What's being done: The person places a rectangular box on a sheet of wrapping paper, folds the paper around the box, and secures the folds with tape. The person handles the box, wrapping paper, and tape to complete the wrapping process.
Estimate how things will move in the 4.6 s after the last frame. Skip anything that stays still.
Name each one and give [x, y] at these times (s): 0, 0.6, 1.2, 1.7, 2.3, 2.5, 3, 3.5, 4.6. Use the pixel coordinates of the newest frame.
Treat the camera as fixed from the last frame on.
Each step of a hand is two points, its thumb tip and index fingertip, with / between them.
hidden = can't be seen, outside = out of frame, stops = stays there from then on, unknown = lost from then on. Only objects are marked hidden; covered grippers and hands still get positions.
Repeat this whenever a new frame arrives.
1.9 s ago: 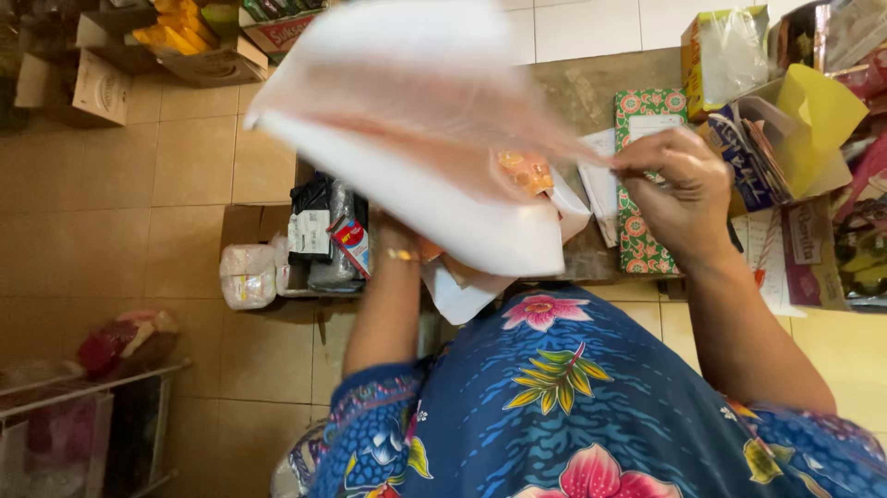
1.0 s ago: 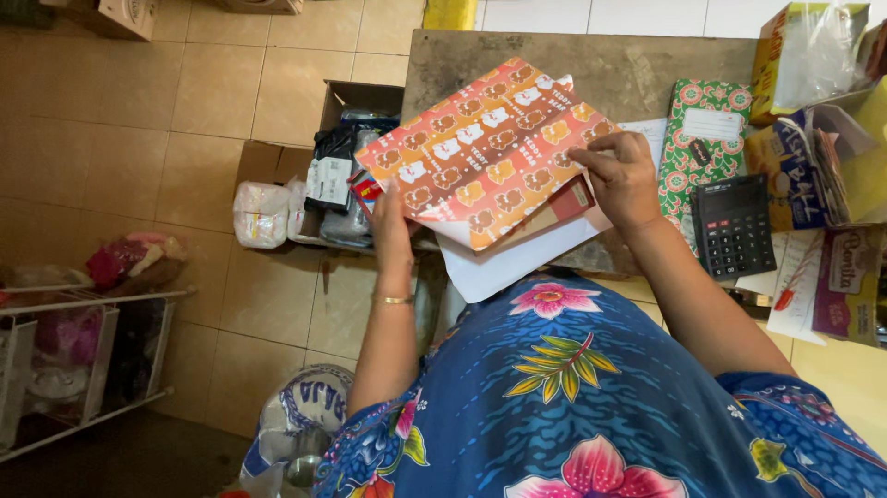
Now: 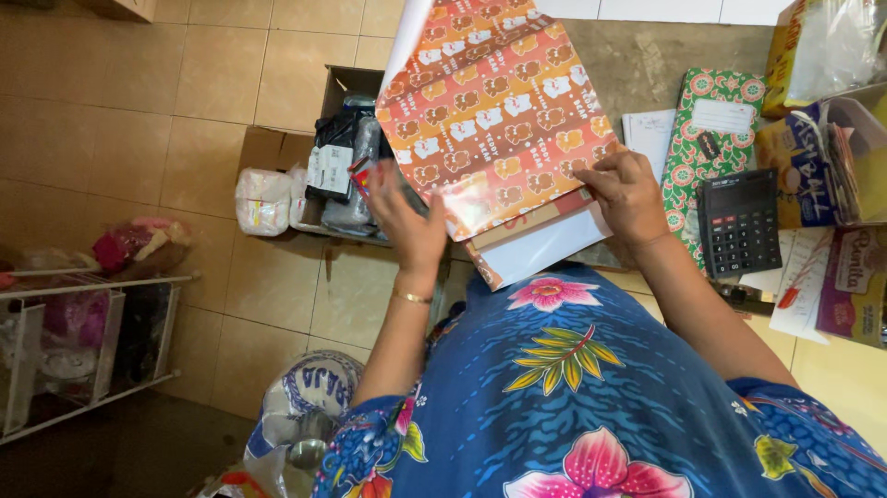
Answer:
large orange teddy-bear wrapping paper sheet: [488, 111] [484, 97] [483, 85] [476, 85] [482, 93] [480, 95] [484, 112] [472, 111] [459, 93]
smaller orange teddy-bear wrapping paper piece: [538, 246] [538, 246] [538, 246] [538, 246] [532, 240] [526, 240] [529, 217] [519, 216] [521, 158]
brown and red rectangular box: [534, 221] [534, 221] [534, 221] [534, 221] [542, 195] [540, 195] [525, 201] [512, 206] [504, 205]
left hand: [440, 196]/[395, 171] [498, 193]/[502, 171] [464, 162]/[473, 139] [495, 179]/[522, 154] [513, 225]/[503, 187] [504, 214]/[494, 180] [507, 253]/[504, 212] [466, 231]/[461, 231] [487, 225]/[465, 174]
right hand: [591, 185]/[580, 172] [588, 158]/[586, 147] [517, 196]/[509, 153] [543, 203]/[541, 184] [560, 228]/[559, 211] [561, 267]/[553, 250] [546, 216]/[546, 204] [544, 206]/[549, 193] [539, 205]/[531, 184]

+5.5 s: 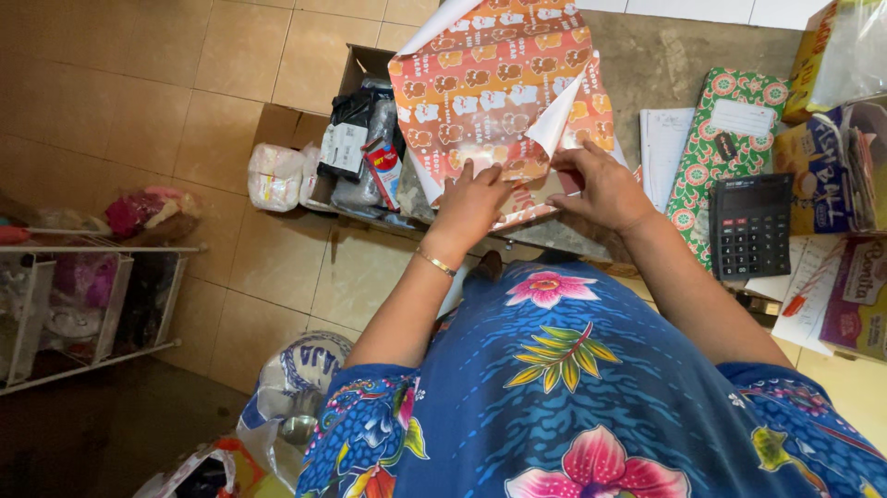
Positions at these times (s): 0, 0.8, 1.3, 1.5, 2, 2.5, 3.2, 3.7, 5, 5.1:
large orange teddy-bear wrapping paper sheet: [485, 94] [495, 104] [501, 103] [504, 99] [507, 106] [513, 94] [514, 93] [513, 96] [518, 88] [522, 87]
smaller orange teddy-bear wrapping paper piece: [575, 131] [558, 200] [564, 200] [563, 198] [556, 208] [556, 208] [556, 208] [556, 208] [620, 161] [627, 161]
brown and red rectangular box: [541, 190] [560, 187] stops
left hand: [497, 215]/[514, 183] [513, 207]/[517, 188] [514, 209]/[509, 192] [508, 207]/[509, 193] [509, 205]/[522, 175] [510, 202]/[524, 180] [513, 208]/[524, 187] [519, 213]/[526, 188] [543, 205]/[534, 173] [550, 212]/[536, 169]
right hand: [552, 200]/[560, 160] [596, 152]/[589, 151] [600, 157]/[598, 157] [600, 160]/[603, 158] [598, 181]/[616, 170] [606, 189]/[615, 191] [610, 181]/[615, 179] [617, 177]/[619, 178] [571, 205]/[576, 187] [573, 198]/[572, 175]

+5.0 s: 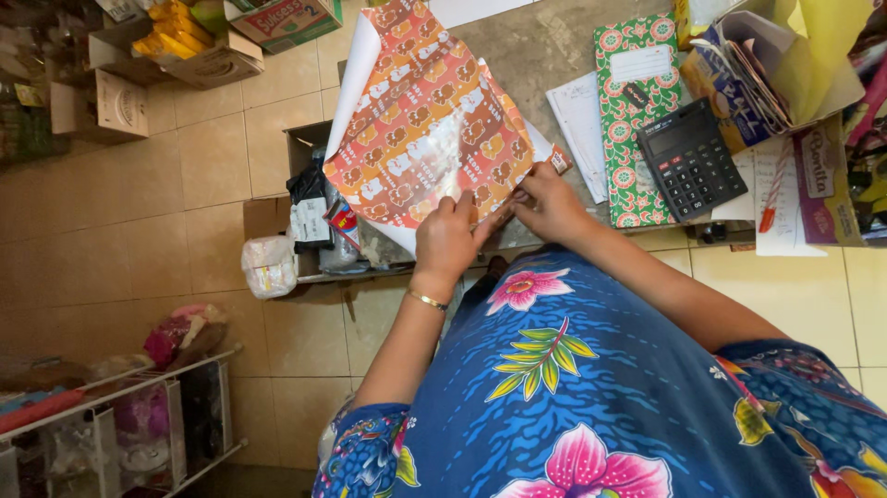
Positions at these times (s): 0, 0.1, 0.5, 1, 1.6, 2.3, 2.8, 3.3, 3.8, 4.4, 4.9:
smaller orange teddy-bear wrapping paper piece: [543, 152] [544, 152] [493, 130] [535, 149] [532, 142] [512, 126] [537, 118] stops
left hand: [488, 219]/[468, 194] [496, 223]/[467, 190] [457, 190]/[449, 204] [475, 204]/[469, 178] [483, 203]/[481, 177] [493, 206]/[494, 171] [487, 205]/[497, 169] [487, 204]/[498, 168] [488, 205]/[496, 168] [490, 206]/[495, 169] [490, 208]/[486, 194]
right hand: [516, 208]/[514, 190] [512, 203]/[501, 183] [491, 178]/[479, 153] [499, 180]/[491, 170] [512, 207]/[496, 182] [514, 188]/[518, 169] [516, 192]/[523, 169] [529, 165]/[528, 161] [530, 163]/[533, 160] [527, 178]/[519, 154] [520, 198]/[509, 167]

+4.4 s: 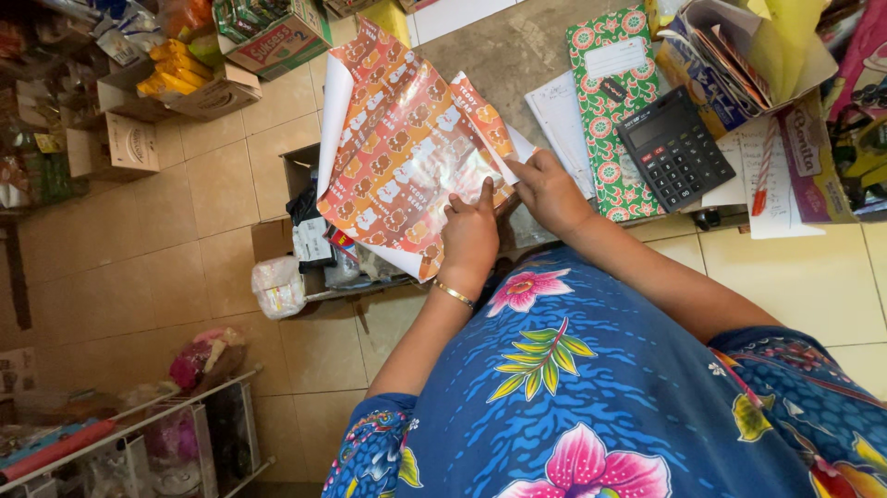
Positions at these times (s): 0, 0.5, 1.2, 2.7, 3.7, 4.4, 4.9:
large orange teddy-bear wrapping paper sheet: [409, 149] [402, 148] [406, 152] [428, 170] [403, 135] [393, 107] [360, 83]
left hand: [484, 215]/[485, 178] [484, 216]/[479, 203] [481, 217]/[487, 178] [396, 253]/[373, 249] [323, 243]/[298, 226] [264, 207]/[245, 200] [62, 253]/[60, 259]
right hand: [517, 185]/[506, 162] [510, 205]/[497, 176] [499, 157]/[500, 133] [518, 134]/[519, 134] [524, 48]/[529, 41] outside outside

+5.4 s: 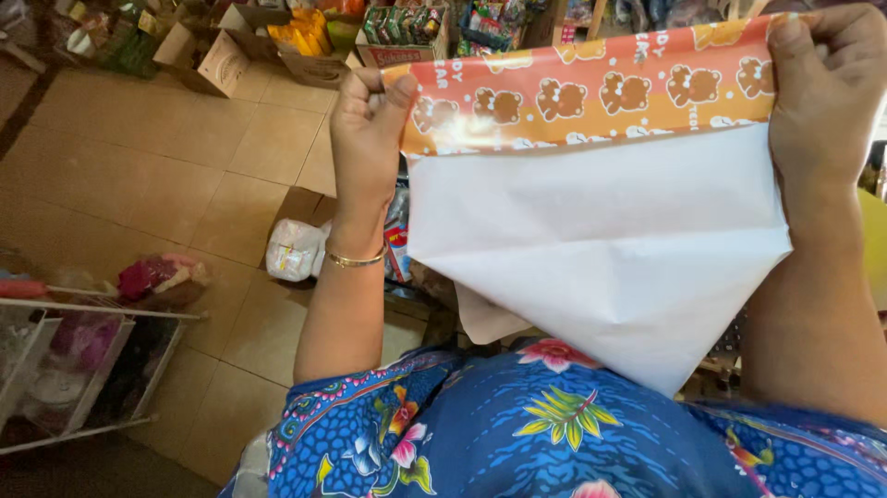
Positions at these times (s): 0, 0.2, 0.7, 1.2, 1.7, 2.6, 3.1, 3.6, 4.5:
large orange teddy-bear wrapping paper sheet: [596, 194] [602, 187] [598, 203] [575, 247] [593, 212] [623, 188] [637, 178] [632, 168] [514, 211]
left hand: [404, 82]/[400, 84] [420, 101]/[417, 97] [443, 170]/[428, 168] [575, 136]/[570, 128] [531, 165]/[526, 169] [480, 192]/[476, 192] [471, 169]/[466, 174] [470, 166]/[467, 164] [483, 126]/[479, 103]
right hand: [788, 34]/[797, 42] [796, 36]/[802, 46] [724, 69]/[734, 76] [587, 125]/[589, 127] [641, 90]/[647, 99] [745, 61]/[742, 76] [777, 62]/[769, 72] [788, 66]/[775, 73] [616, 182]/[612, 171]

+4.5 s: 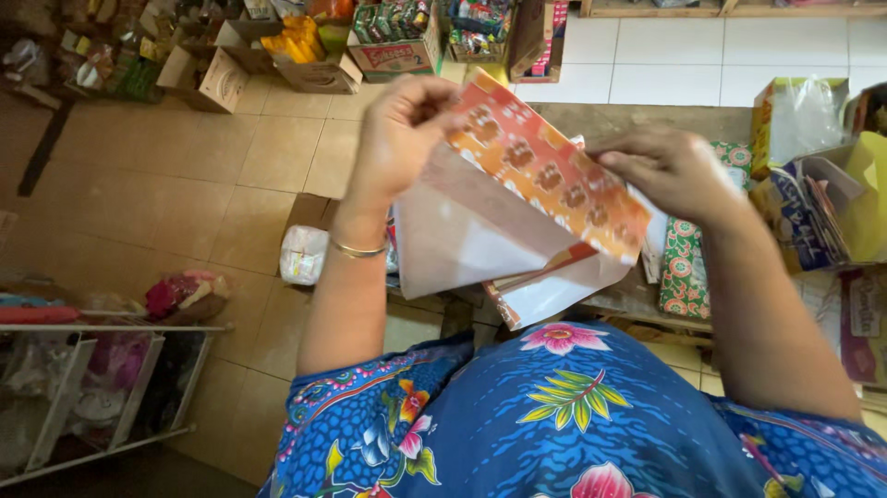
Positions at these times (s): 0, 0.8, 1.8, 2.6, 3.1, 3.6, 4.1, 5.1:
large orange teddy-bear wrapping paper sheet: [506, 201] [538, 229] [503, 200] [499, 191] [473, 213] [470, 223] [478, 230] [466, 226]
left hand: [465, 117]/[459, 94] [574, 119]/[567, 116] [474, 54]/[467, 65] [443, 46]/[440, 58] [509, 76]/[502, 54] [551, 247]/[526, 209] [473, 210]/[476, 194] [554, 311]/[553, 255]
right hand: [608, 162]/[604, 150] [577, 131]/[577, 134] [607, 219]/[611, 223] [624, 238]/[632, 242] [574, 258]/[575, 268] [566, 278]/[567, 290] [559, 282]/[563, 294] [560, 274]/[561, 286]

